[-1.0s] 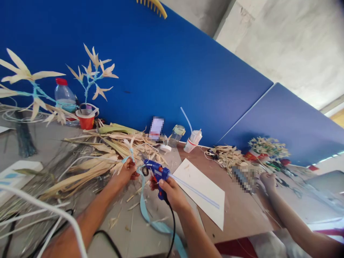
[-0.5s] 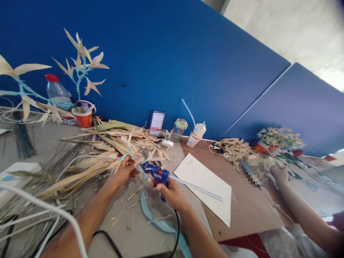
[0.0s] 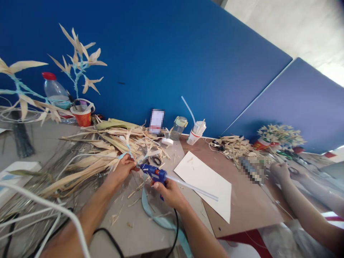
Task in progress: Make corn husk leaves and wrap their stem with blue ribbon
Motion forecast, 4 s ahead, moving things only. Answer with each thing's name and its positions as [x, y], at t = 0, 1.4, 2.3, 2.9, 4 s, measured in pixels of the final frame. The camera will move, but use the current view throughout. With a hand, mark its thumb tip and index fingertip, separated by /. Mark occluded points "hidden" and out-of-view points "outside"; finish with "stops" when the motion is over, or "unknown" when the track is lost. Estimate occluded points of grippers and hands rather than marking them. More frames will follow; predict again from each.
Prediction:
blue hot glue gun: [156, 173] [157, 174] [158, 173] [159, 172] [164, 171]
right hand: [154, 182]/[152, 185] [155, 182]/[157, 188] [156, 182]/[155, 185] [157, 181]/[157, 185] [161, 179]/[160, 183]

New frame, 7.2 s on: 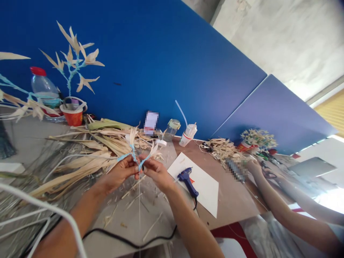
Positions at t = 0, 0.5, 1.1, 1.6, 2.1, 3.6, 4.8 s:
corn husk leaf sprig with wire stem: [135, 158] [135, 156] [134, 158] [132, 158] [132, 158] [147, 161] [138, 162]
light blue ribbon: [141, 168] [142, 180] [140, 175] [145, 186] [139, 191] [140, 190] [143, 185]
right hand: [143, 169]/[139, 160] [145, 170]/[140, 171] [144, 177]/[138, 180] [142, 178]/[140, 184] [144, 172]/[139, 170] unknown

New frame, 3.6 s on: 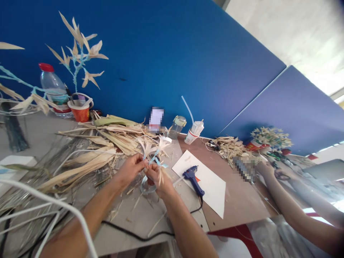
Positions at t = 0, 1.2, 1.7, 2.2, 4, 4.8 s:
corn husk leaf sprig with wire stem: [152, 158] [143, 159] [142, 159] [147, 160] [145, 158] [152, 153]
light blue ribbon: [145, 187] [148, 182] [151, 187] [149, 189] [145, 183] [147, 179]
left hand: [149, 163]/[146, 164] [147, 166]/[149, 159] [146, 166]/[148, 165] [148, 171]/[146, 171] [148, 168]/[145, 168] [151, 163]/[149, 171]

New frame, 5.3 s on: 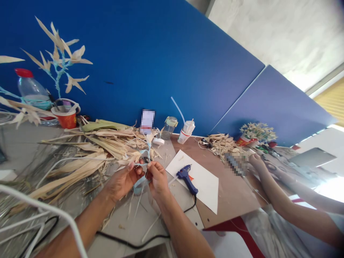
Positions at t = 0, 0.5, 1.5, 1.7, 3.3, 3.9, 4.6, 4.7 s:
corn husk leaf sprig with wire stem: [146, 156] [151, 155] [138, 160] [135, 162] [138, 160] [136, 161] [138, 161] [139, 160]
light blue ribbon: [139, 184] [140, 185] [137, 192] [138, 191] stops
left hand: [134, 162]/[138, 162] [138, 164]/[142, 161] [144, 170]/[144, 168] [143, 169]/[141, 169] unknown
right hand: [148, 164]/[149, 169] [152, 163]/[153, 167] [141, 172]/[146, 175] [140, 173]/[144, 175] [136, 176]/[141, 178] [143, 172]/[143, 173] [138, 176]/[142, 177] [139, 175]/[142, 176]

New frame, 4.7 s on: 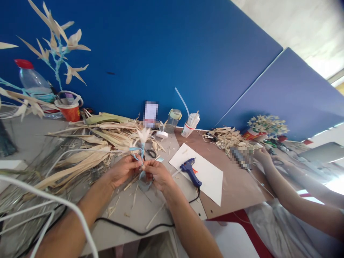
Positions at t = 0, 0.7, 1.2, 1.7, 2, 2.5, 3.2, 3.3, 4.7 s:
left hand: [143, 161]/[140, 161] [143, 160]/[139, 161] [143, 161]/[146, 156] [143, 157]/[142, 160] [142, 157]/[143, 152] [144, 162]/[142, 159] [142, 163]/[139, 159] [141, 163]/[138, 159] [141, 157]/[141, 153]
right hand: [142, 167]/[146, 168] [142, 167]/[144, 159] [145, 165]/[152, 156] [145, 166]/[151, 158] [144, 165]/[146, 161] [145, 165]/[147, 160] [140, 173]/[142, 168] [140, 174]/[142, 167] [142, 167]/[144, 167]

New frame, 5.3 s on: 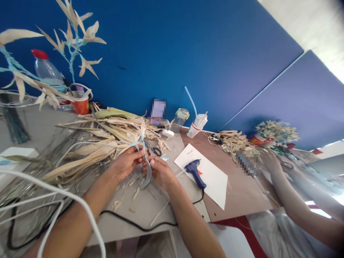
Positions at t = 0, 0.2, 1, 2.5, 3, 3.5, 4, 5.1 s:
corn husk leaf sprig with wire stem: [142, 145] [140, 143] [142, 145] [143, 150] [146, 149] [148, 147] [152, 146] [151, 146]
right hand: [150, 161]/[147, 160] [158, 154]/[157, 149] [151, 161]/[150, 162] [150, 162]/[152, 165] [150, 160]/[151, 163] [150, 158]/[152, 160] [155, 155]/[159, 156] [152, 156]/[158, 157]

